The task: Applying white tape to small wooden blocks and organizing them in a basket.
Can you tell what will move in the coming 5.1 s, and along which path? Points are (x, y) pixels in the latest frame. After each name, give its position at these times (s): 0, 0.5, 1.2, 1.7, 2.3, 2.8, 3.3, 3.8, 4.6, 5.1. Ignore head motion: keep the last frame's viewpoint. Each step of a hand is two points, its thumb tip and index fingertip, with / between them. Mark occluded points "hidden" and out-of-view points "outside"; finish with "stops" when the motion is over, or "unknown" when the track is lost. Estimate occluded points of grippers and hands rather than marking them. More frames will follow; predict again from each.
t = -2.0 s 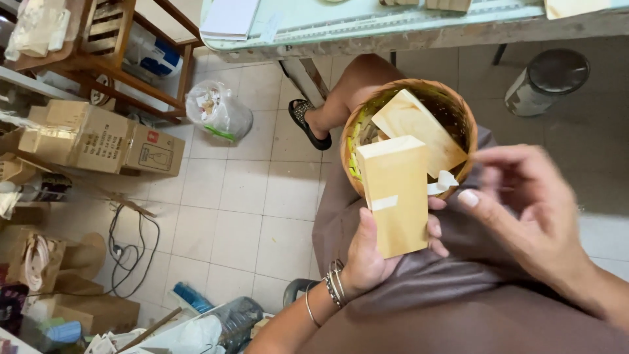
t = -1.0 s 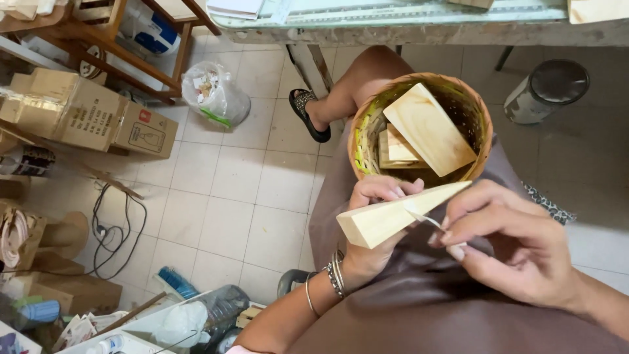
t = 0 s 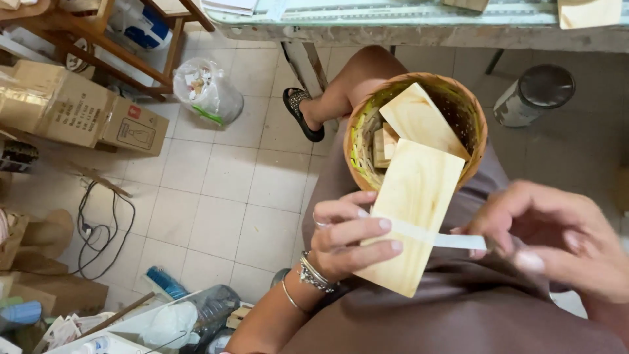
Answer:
wooden wedge block: (411, 216) (408, 205) (414, 198) (418, 199) (419, 199) (419, 202) (418, 202) (420, 202) (423, 196) (413, 185)
strip of white tape: (437, 239) (427, 221) (434, 217) (435, 217) (432, 218) (429, 214) (426, 212) (426, 210) (432, 197) (421, 196)
left hand: (398, 236)/(400, 246) (397, 221)/(390, 219) (408, 210)/(389, 208) (407, 208)/(392, 206) (405, 207)/(388, 204) (411, 214)/(391, 204) (415, 219)/(390, 204) (415, 221)/(391, 199) (423, 221)/(413, 190) (406, 211)/(396, 186)
right hand: (512, 264)/(485, 239) (457, 232)/(453, 238) (457, 226)/(450, 238) (462, 225)/(460, 242) (457, 234)/(452, 247) (447, 230)/(441, 240) (445, 227)/(437, 233) (444, 224)/(438, 232) (450, 220)/(436, 208) (458, 207)/(432, 202)

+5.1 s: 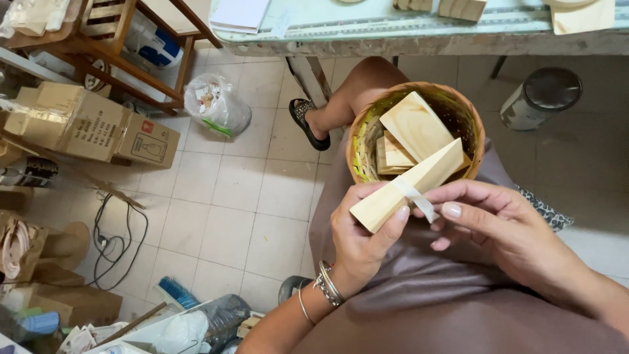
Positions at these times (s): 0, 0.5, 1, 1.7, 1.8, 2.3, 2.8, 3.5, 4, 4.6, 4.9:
wooden wedge block: (407, 188) (408, 189) (400, 203) (399, 197) (402, 197) (401, 196) (401, 198) (426, 222) (436, 250) (435, 253) (434, 255)
strip of white tape: (417, 199) (409, 193) (418, 208) (411, 197) (412, 196) (422, 197) (422, 197) (425, 194) (427, 227) stops
left hand: (401, 213)/(390, 189) (395, 205)/(382, 188) (407, 218)/(384, 191) (402, 215)/(381, 186) (403, 214)/(383, 187) (395, 205)/(366, 173) (415, 230)/(413, 211) (400, 222)/(398, 196) (411, 239)/(417, 213) (416, 244)/(415, 229) (413, 245)/(412, 228)
right hand: (452, 209)/(427, 205) (448, 229)/(442, 217) (441, 243)/(434, 226) (430, 238)/(423, 217) (427, 232)/(422, 215) (441, 227)/(436, 220) (442, 217)/(437, 213) (453, 217)/(461, 177) (454, 239)/(442, 214) (454, 247)/(446, 210) (451, 250)/(450, 217)

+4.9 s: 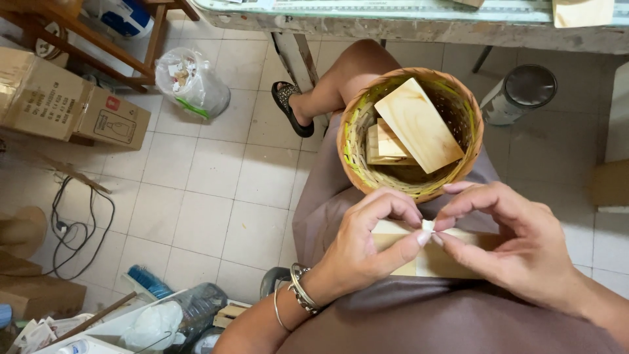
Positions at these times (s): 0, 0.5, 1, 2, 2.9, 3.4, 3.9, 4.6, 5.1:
wooden wedge block: (432, 253) (431, 253) (435, 259) (433, 258) (420, 218) (419, 217) (404, 190) (414, 181) (408, 183)
strip of white tape: (428, 227) (427, 236) (436, 230) (435, 237) (418, 217) (417, 216) (425, 213) (416, 201) (407, 189)
left hand: (413, 243)/(412, 225) (418, 238)/(417, 230) (426, 249)/(422, 243) (408, 266)/(423, 238) (391, 221)/(403, 196) (392, 223)/(399, 196) (394, 214)/(393, 193) (396, 206)/(398, 180) (398, 205)/(385, 178)
right hand: (448, 247)/(449, 214) (458, 231)/(437, 220) (448, 223)/(449, 213) (467, 251)/(460, 241) (444, 251)/(435, 251) (438, 254)/(430, 252) (463, 251)/(469, 226) (438, 215)/(431, 220) (423, 207)/(414, 206)

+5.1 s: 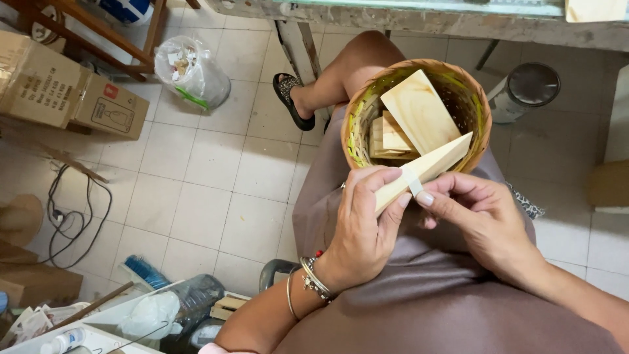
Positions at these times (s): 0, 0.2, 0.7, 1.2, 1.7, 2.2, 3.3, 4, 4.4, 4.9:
wooden wedge block: (418, 175) (413, 170) (421, 169) (423, 170) (424, 170) (424, 171) (423, 171) (434, 183) (441, 192) (463, 199)
strip of white tape: (414, 183) (409, 181) (409, 181) (412, 181) (412, 181) (413, 182) (410, 182) (416, 201) (435, 196) (460, 189)
left hand: (407, 197)/(395, 169) (401, 195)/(389, 167) (394, 190)/(386, 165) (399, 194)/(389, 170) (402, 196)/(392, 174) (403, 196)/(392, 171) (399, 198)/(383, 174) (401, 186)/(398, 176) (409, 194)/(404, 174) (394, 208)/(401, 182)
right hand: (430, 201)/(420, 200) (429, 202)/(419, 190) (433, 202)/(459, 187) (431, 200)/(465, 191) (430, 201)/(466, 192) (431, 199)/(470, 194) (433, 199)/(460, 174) (443, 217)/(484, 195) (441, 214)/(488, 191) (482, 213)/(487, 209)

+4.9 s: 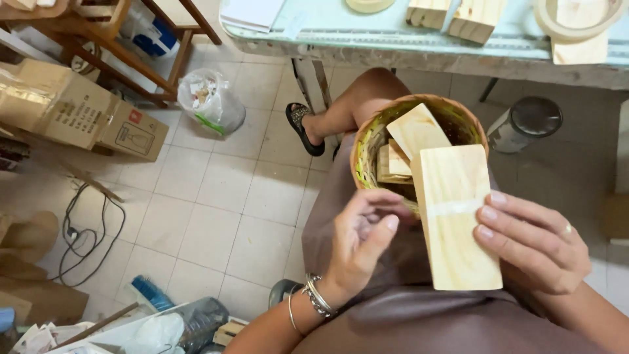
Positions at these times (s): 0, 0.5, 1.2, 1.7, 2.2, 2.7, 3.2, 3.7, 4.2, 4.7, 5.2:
wooden wedge block: (457, 216) (432, 205) (420, 207) (426, 210) (424, 217) (431, 211) (437, 225) (394, 224) (398, 227) (401, 226) (403, 221)
strip of white tape: (454, 207) (438, 212) (431, 208) (444, 220) (438, 230) (435, 216) (430, 217) (424, 218) (419, 242) (425, 241) (430, 231)
left hand: (391, 224)/(398, 201) (414, 232)/(411, 205) (405, 219)/(412, 188) (405, 215)/(421, 189) (419, 235)/(433, 198) (427, 241)/(414, 190) (423, 260)/(427, 202) (391, 255)/(427, 195) (408, 256)/(433, 192) (415, 256)/(434, 189) (409, 250)/(432, 188)
right hand: (475, 230)/(480, 226) (486, 216)/(473, 172) (463, 231)/(444, 195) (469, 222)/(456, 215) (463, 225)/(444, 228) (458, 203)/(443, 194) (460, 200)/(444, 187) (524, 231)/(516, 214) (452, 239)/(463, 218) (454, 236)/(464, 227) (468, 234)/(468, 221)

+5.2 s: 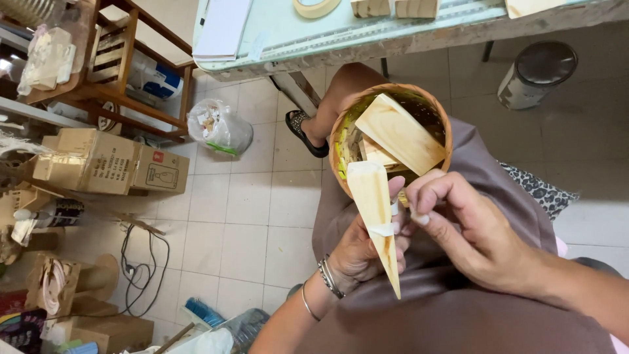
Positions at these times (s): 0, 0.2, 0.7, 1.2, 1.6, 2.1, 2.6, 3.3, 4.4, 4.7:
wooden wedge block: (374, 220) (376, 221) (387, 211) (386, 203) (380, 202) (389, 201) stops
strip of white tape: (386, 228) (384, 233) (400, 216) (421, 198) (405, 208) stops
left hand: (378, 248)/(401, 182) (379, 251)/(400, 184) (389, 240)/(387, 197) (391, 233)/(371, 196) (386, 226)/(368, 194) (393, 227)/(376, 194) (394, 229)/(378, 194) (386, 221)/(380, 192) (373, 214)/(380, 194) (374, 215)/(381, 195)
right hand: (422, 224)/(419, 212) (415, 223)/(408, 209) (428, 215)/(421, 205) (446, 209)/(440, 195) (434, 213)/(443, 209) (433, 203)/(445, 203) stops

